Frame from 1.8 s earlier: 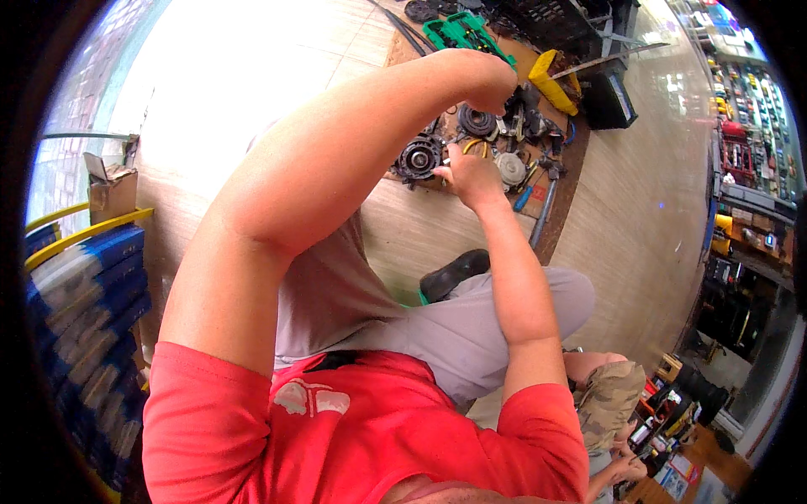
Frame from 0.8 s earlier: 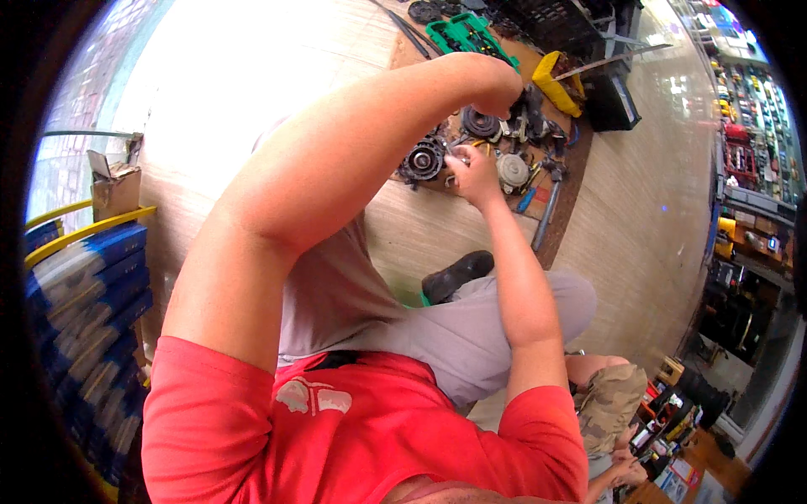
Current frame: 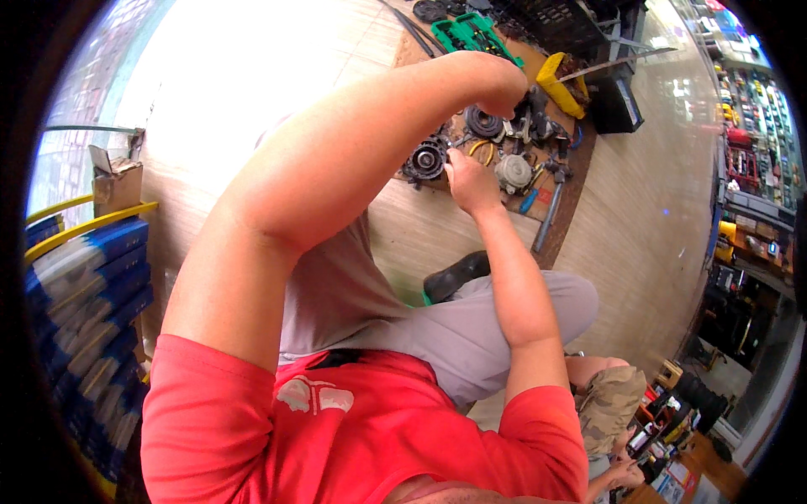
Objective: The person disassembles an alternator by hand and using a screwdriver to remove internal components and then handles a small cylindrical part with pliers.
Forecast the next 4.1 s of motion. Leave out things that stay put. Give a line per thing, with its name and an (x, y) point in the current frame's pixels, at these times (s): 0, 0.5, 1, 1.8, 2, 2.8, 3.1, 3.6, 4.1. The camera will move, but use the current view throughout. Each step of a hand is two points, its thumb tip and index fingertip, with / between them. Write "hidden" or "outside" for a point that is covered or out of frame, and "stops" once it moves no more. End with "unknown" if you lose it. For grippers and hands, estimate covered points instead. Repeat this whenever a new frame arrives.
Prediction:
small chrome ratchet wrench: (449, 154) (451, 151) (458, 172) (465, 149) (462, 155) (462, 155) (454, 153) (447, 148) (453, 169)
right hand: (449, 164)/(450, 152) (451, 148)/(450, 143) (457, 183)/(454, 151) (452, 147)/(460, 154) (471, 146)/(461, 150) (453, 154)/(457, 157) (454, 159)/(467, 168) (448, 158)/(452, 144) (451, 179)/(455, 154)

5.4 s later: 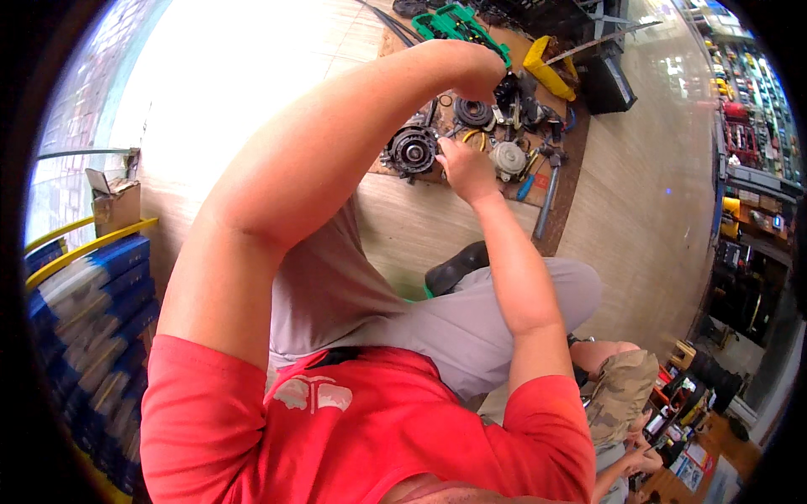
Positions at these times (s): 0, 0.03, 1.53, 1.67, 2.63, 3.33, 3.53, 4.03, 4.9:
small chrome ratchet wrench: (439, 146) (439, 144) (447, 161) (448, 162) (452, 146) (454, 145) (445, 147) (448, 139) (447, 159)
right hand: (437, 156)/(445, 143) (438, 156)/(446, 143) (444, 179)/(443, 145) (442, 176)/(445, 152) (459, 133)/(448, 141) (442, 144)/(455, 146) (436, 148)/(450, 154) (444, 145)/(453, 144) (447, 173)/(448, 141)

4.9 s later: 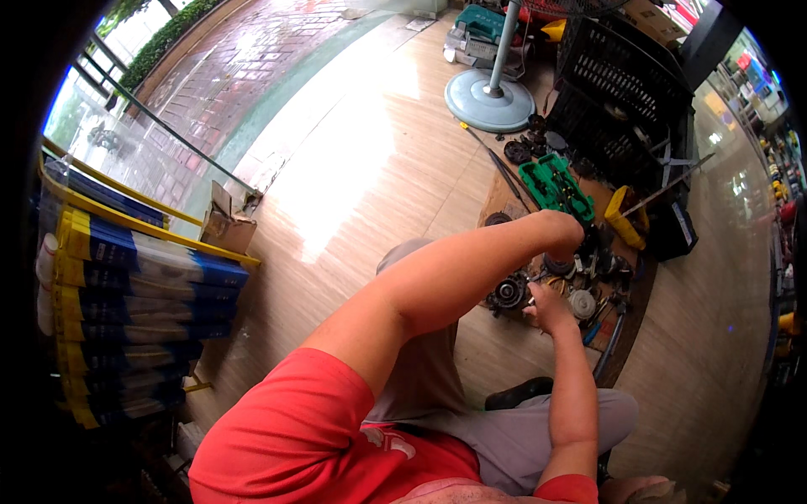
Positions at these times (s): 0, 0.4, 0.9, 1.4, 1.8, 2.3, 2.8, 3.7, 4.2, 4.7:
small chrome ratchet wrench: (531, 300) (532, 285) (534, 287) (528, 288) (530, 285) (531, 283) (530, 299) (526, 285) stops
right hand: (528, 311)/(534, 284) (519, 293)/(535, 294) (544, 283)/(532, 288) (526, 298)/(537, 295) (526, 286)/(532, 289) (531, 284)/(535, 299) (523, 307)/(527, 282) (515, 290)/(530, 294) stops

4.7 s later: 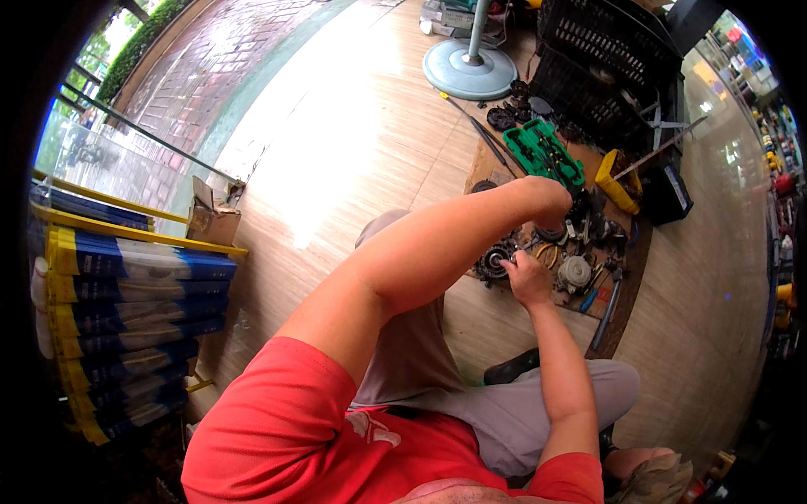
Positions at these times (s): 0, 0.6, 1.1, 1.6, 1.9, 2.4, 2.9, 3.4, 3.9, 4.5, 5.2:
small chrome ratchet wrench: (513, 257) (516, 254) (520, 251) (538, 247) (531, 247) (519, 248) (517, 246) (517, 246) hidden hidden hidden
left hand: (556, 231)/(549, 217) (549, 227)/(545, 221) (555, 231)/(549, 217) (553, 229)/(546, 215) (548, 227)/(549, 213) (548, 225)/(549, 209) (547, 224)/(550, 209) (542, 229)/(542, 216) (510, 266)/(513, 239) (503, 277)/(510, 238) (504, 277)/(510, 241)
right hand: (502, 262)/(517, 265) (502, 261)/(517, 262) (513, 261)/(517, 255) (530, 250)/(538, 255) (527, 256)/(532, 262) (519, 248)/(521, 252) (516, 246)/(519, 250) (517, 245)/(520, 249) (511, 249)/(512, 251) (513, 244)/(516, 253) (513, 243)/(514, 252)

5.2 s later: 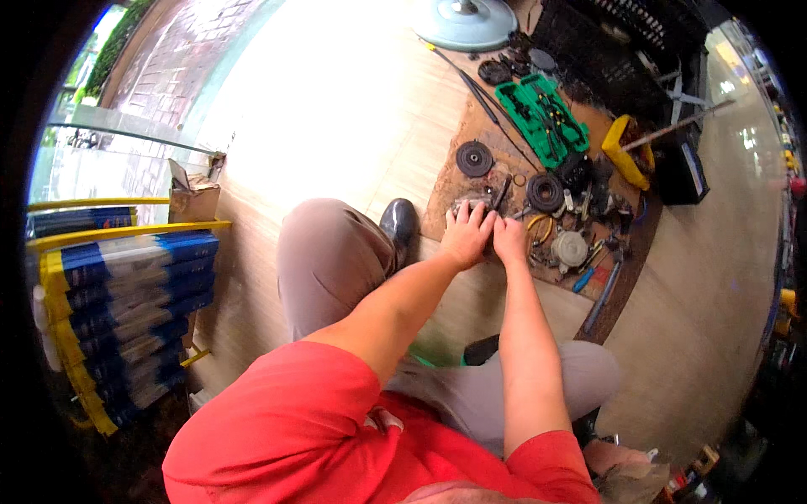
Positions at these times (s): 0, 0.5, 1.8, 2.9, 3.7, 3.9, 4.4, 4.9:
small chrome ratchet wrench: hidden hidden hidden hidden hidden hidden (547, 266) (594, 271)
left hand: (486, 252)/(493, 213) (483, 249)/(489, 212) (479, 250)/(489, 211) (474, 246)/(482, 202) (559, 268)/(595, 219) (571, 267)/(608, 217) (573, 257)/(603, 210) (561, 260)/(598, 218)
right hand: (496, 215)/(499, 223) (493, 216)/(496, 226) (492, 214)/(491, 225) (486, 204)/(485, 211) (508, 205)/(508, 213) (523, 220)/(520, 226) (509, 241)/(509, 245) (576, 204)/(574, 208)

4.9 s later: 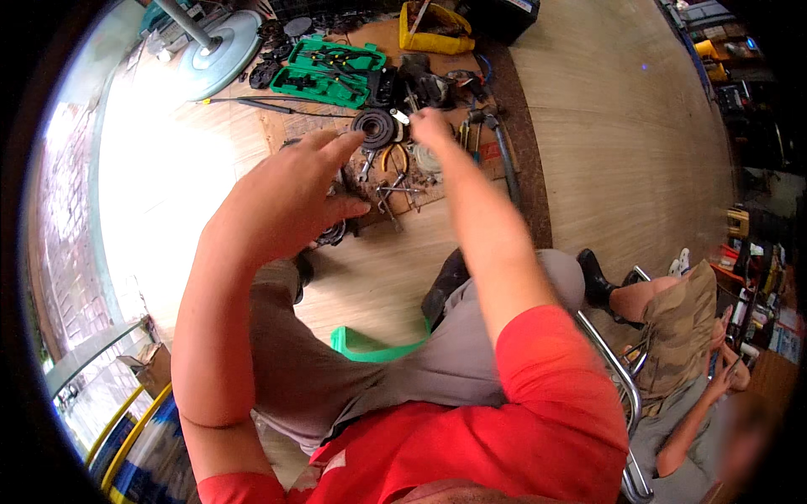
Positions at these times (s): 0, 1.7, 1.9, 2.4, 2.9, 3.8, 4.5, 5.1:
black cylindrical part with white nozzle: hidden (488, 219) (456, 231) (384, 195) (389, 199) (355, 184) (332, 181) (357, 246)
blue-handled screwdriver: (477, 154) (477, 154) (477, 154) (477, 154) (477, 154) (496, 163) (503, 157) (420, 231)
left hand: (350, 206)/(359, 132) (478, 269)/(486, 222) (454, 267)/(456, 241) (389, 199)/(391, 221) (398, 210)/(405, 218) (368, 200)/(365, 201) (349, 213)/(322, 184) (360, 249)/(345, 223)
right hand: (411, 115)/(415, 119) (487, 259)/(504, 256) (462, 276)/(478, 272) (406, 234)/(406, 223) (408, 241)/(400, 227) (466, 182)/(473, 172) (482, 160)/(494, 155) (427, 217)/(437, 201)

